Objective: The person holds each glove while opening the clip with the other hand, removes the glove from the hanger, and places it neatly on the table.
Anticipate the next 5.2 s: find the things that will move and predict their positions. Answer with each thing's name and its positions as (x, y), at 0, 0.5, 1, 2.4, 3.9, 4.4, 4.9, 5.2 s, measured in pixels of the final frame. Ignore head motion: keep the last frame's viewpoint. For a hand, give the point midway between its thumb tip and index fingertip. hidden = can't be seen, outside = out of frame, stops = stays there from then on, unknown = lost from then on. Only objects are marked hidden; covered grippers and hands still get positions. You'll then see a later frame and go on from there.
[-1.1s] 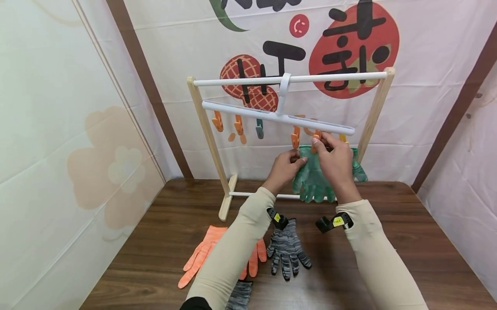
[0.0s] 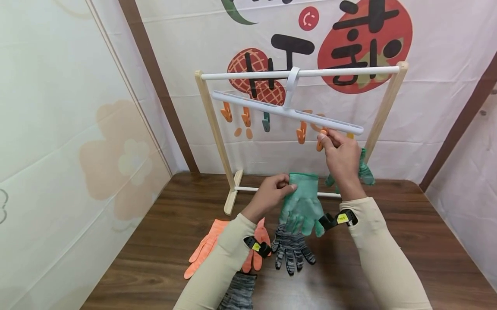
green coated glove: (302, 205) (299, 237) (292, 272) (285, 293) (295, 286) stops
left hand: (280, 188) (274, 216) (263, 246) (263, 276) (279, 248) (283, 231) (287, 218) (287, 217)
right hand: (311, 131) (311, 132) (311, 132) (312, 132) (331, 142) (348, 142) (354, 140) (347, 139)

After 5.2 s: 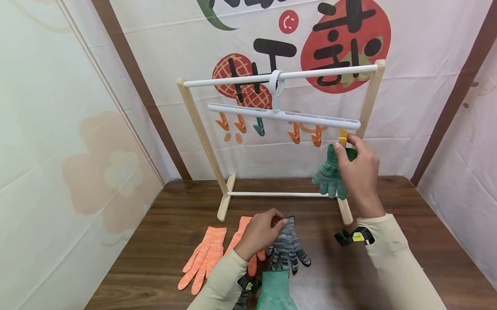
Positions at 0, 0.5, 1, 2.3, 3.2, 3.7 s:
green knit glove: (332, 174) (332, 174) (332, 174) (315, 225) (322, 294) (317, 292)
left hand: (277, 220) (289, 199) (304, 164) (305, 207) (303, 282) (301, 275)
right hand: (331, 138) (328, 139) (325, 142) (323, 137) stops

